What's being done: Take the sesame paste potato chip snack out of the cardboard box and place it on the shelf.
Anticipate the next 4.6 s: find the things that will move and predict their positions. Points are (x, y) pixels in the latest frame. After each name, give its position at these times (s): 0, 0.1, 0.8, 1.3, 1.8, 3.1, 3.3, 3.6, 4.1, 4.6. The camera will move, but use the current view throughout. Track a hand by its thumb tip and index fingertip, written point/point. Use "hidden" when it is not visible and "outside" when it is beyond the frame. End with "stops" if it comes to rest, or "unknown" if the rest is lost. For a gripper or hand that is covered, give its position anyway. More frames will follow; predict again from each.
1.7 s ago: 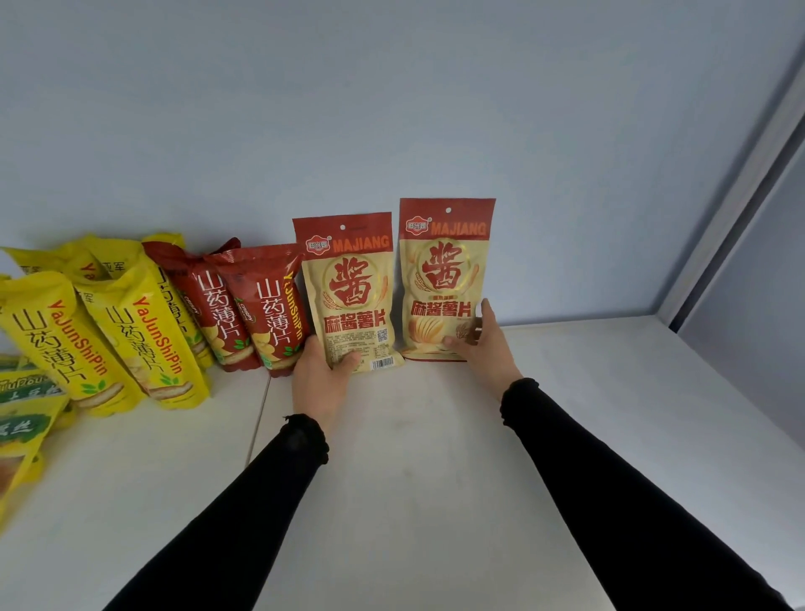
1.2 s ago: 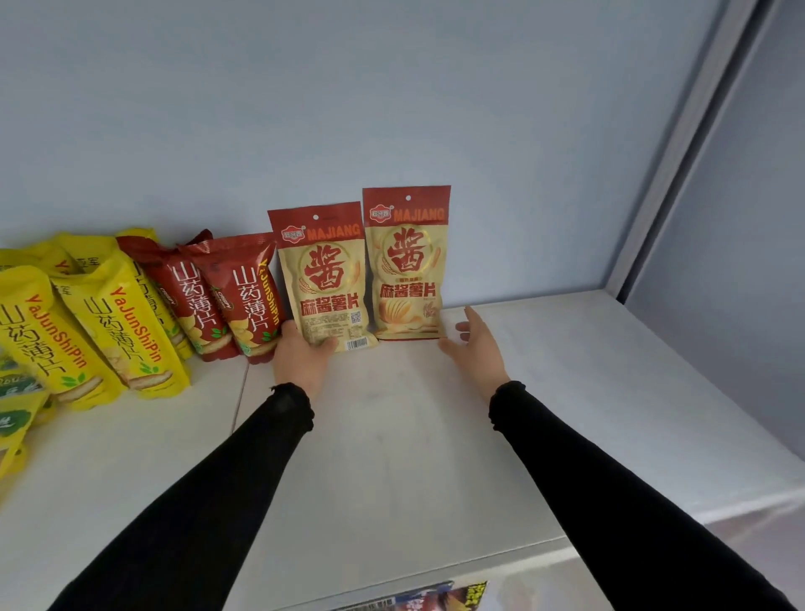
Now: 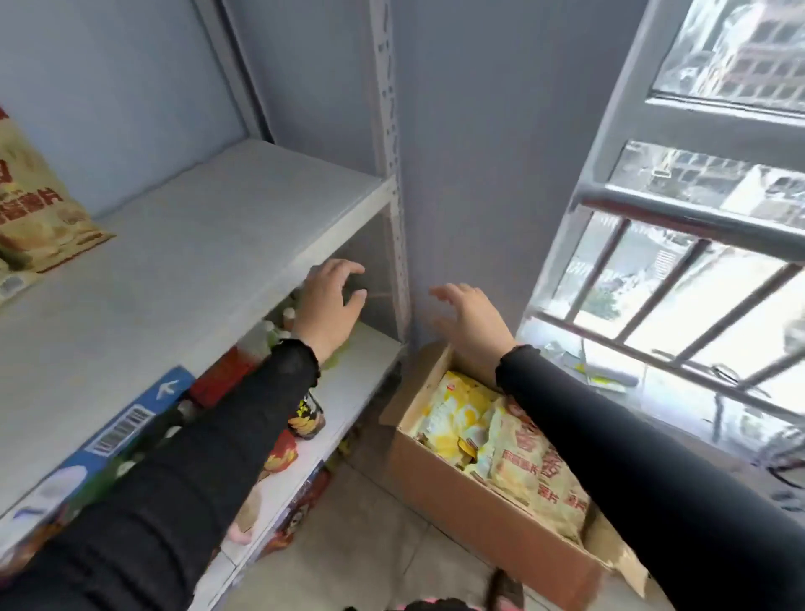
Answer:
red and cream sesame chip bag: (518, 451) (518, 451) (518, 451) (524, 455) (501, 425) outside outside outside outside outside
red and cream sesame chip bag: (561, 489) (561, 489) (561, 489) (562, 484) (560, 441) (63, 203) (33, 199) (31, 205) (22, 198) (17, 198)
left hand: (357, 293)/(359, 275) (423, 317)/(423, 302) (522, 436)/(513, 415) (525, 466)/(504, 434) (494, 434)/(494, 429) outside outside outside outside outside
right hand: (434, 318)/(434, 293) (491, 335)/(492, 314) (568, 469)/(584, 463) (553, 489)/(587, 507) (561, 463)/(561, 458) (98, 216)/(103, 208) (71, 210)/(74, 205) (67, 218)/(64, 216) (61, 217)/(65, 215) (63, 216)/(78, 214)

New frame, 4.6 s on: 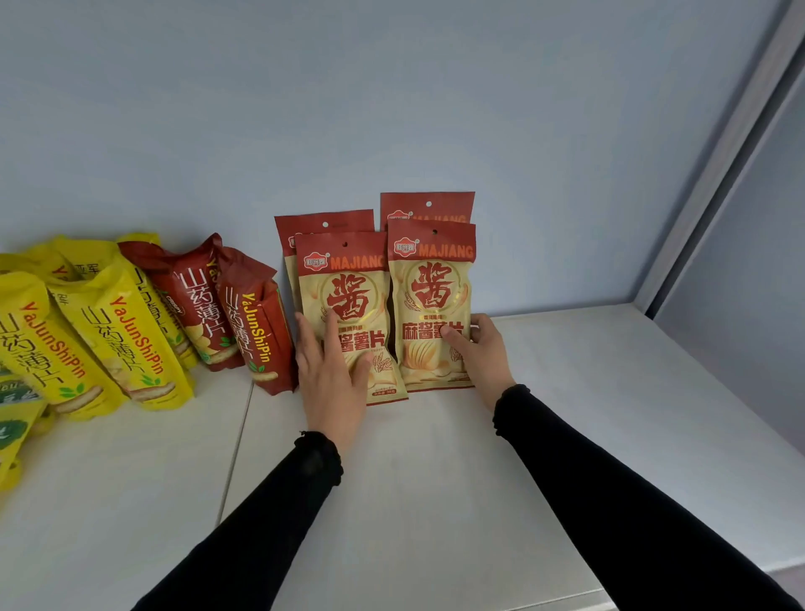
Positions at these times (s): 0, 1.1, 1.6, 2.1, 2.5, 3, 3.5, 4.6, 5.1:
red and cream sesame chip bag: (348, 316) (355, 355) (355, 355) (355, 355) (359, 355) (348, 333) (328, 324) stops
red and cream sesame chip bag: (431, 304) (434, 309) (436, 310) (434, 310) (433, 309) (431, 304) (431, 280) stops
dark red yam chip bag: (258, 320) (258, 320) (266, 314) (262, 303) (267, 316) stops
left hand: (370, 350)/(326, 311) (301, 367)/(265, 341) (294, 362)/(242, 340) (293, 349)/(234, 330) (340, 384)/(306, 349) (376, 415)/(366, 357) (592, 520)/(604, 476) outside outside
right hand: (445, 325)/(453, 325) (442, 343)/(467, 325) (442, 348)/(467, 330) (440, 351)/(465, 331) (433, 367)/(469, 327) (440, 364)/(472, 327) (682, 561)/(698, 516) outside outside

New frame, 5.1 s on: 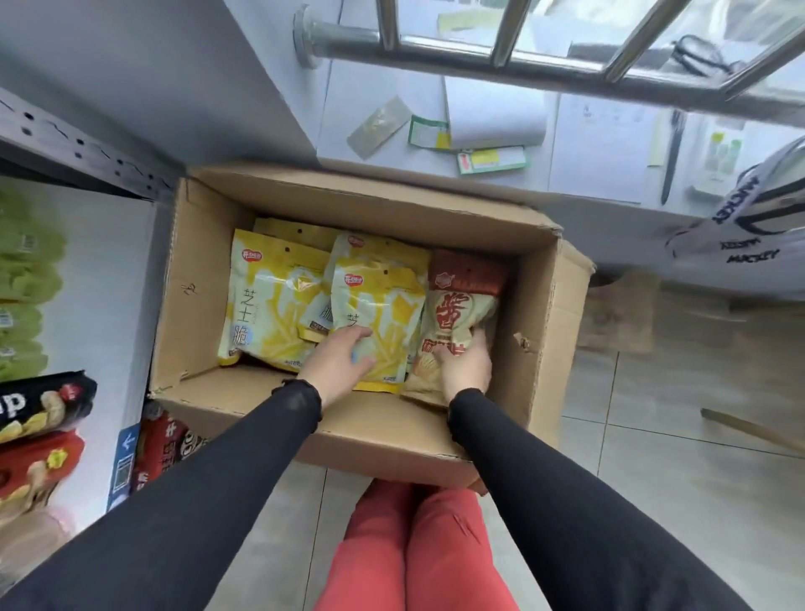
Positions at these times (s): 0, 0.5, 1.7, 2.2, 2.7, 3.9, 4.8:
red and cream sesame chip bag: (455, 325) (548, 363) (478, 327) hidden hidden hidden hidden
red and cream sesame chip bag: hidden (457, 322) (385, 308) hidden hidden hidden hidden
left hand: (372, 357)/(369, 329) (439, 320)/(432, 302) (388, 326)/(385, 314) unknown
right hand: (439, 348)/(463, 334) (519, 391)/(535, 367) (478, 351)/(480, 327) unknown

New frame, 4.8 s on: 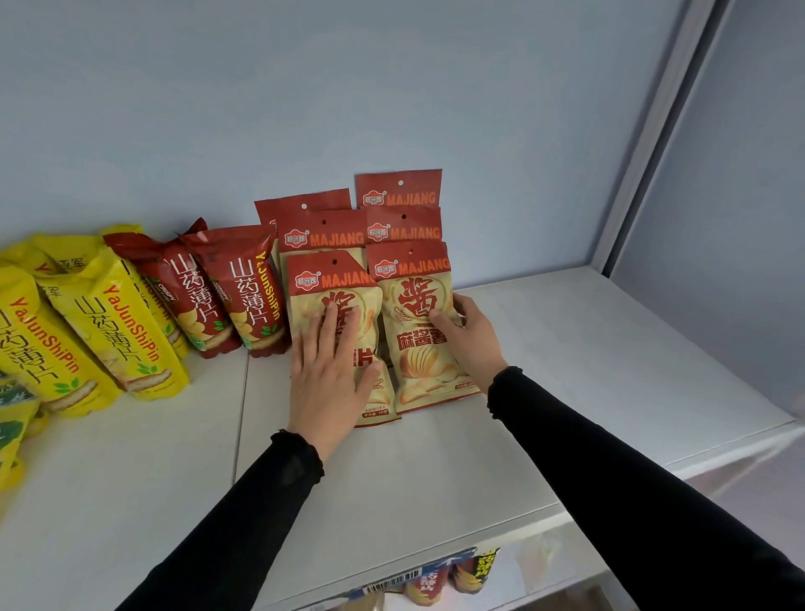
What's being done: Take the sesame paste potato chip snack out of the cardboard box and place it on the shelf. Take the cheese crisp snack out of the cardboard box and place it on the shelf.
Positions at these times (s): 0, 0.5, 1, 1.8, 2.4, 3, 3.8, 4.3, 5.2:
yellow cheese crisp bag: outside outside outside outside outside outside (610, 360) (518, 248) (496, 237)
yellow cheese crisp bag: outside outside outside outside outside outside (701, 334) (627, 260) (546, 240)
left hand: (375, 356)/(348, 306) (512, 411)/(510, 369) outside outside outside outside (601, 345)/(611, 342) (497, 238)/(507, 234) (503, 265)/(467, 243)
right hand: (431, 308)/(445, 298) (581, 420)/(590, 389) outside outside outside outside (801, 398)/outside (676, 272)/(680, 262) (597, 243)/(597, 232)

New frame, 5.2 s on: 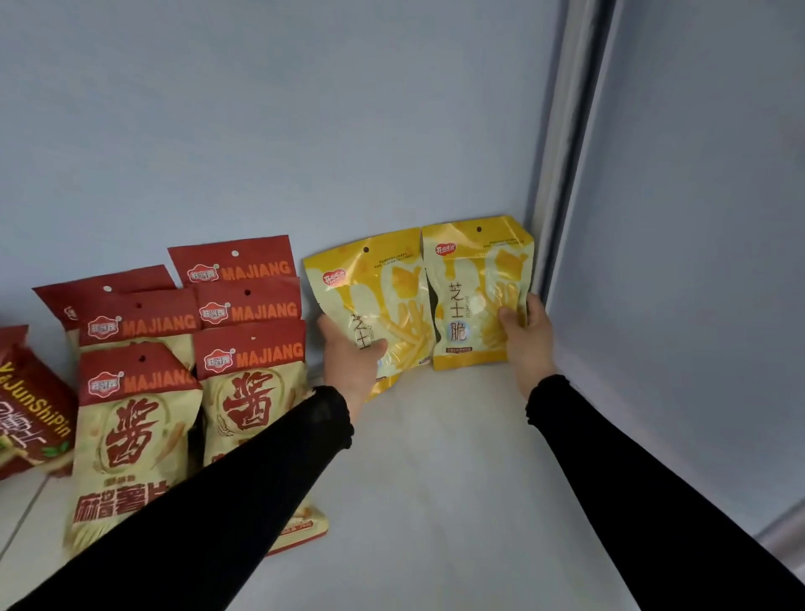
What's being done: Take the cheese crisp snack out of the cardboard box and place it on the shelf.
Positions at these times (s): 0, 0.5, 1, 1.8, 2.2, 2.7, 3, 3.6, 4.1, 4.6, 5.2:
yellow cheese crisp bag: (375, 309) (365, 313) (369, 313) (371, 304) (359, 270) stops
yellow cheese crisp bag: (477, 291) (479, 290) (470, 289) (470, 288) (474, 262) stops
left hand: (385, 343)/(344, 315) (371, 351)/(334, 332) (375, 345)/(332, 326) (392, 368)/(318, 326) (449, 529)/(449, 454) outside outside outside outside outside outside
right hand: (504, 309)/(506, 295) (509, 311)/(512, 297) (499, 311)/(505, 296) (499, 335)/(528, 312) (562, 558)/(577, 516) outside outside outside outside outside outside

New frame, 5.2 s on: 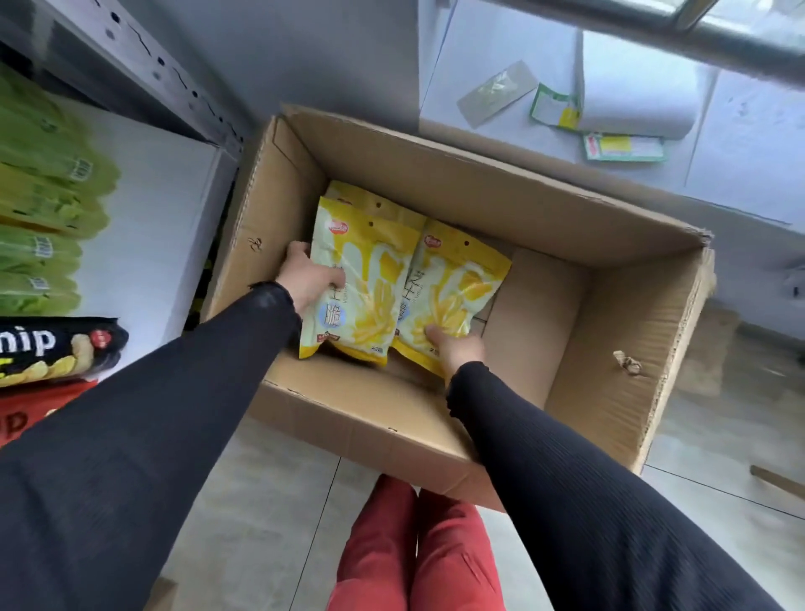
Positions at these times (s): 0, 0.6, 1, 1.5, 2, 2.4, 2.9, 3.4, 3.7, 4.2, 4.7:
right hand: (427, 323)/(446, 336) (269, 181)/(235, 27) unknown

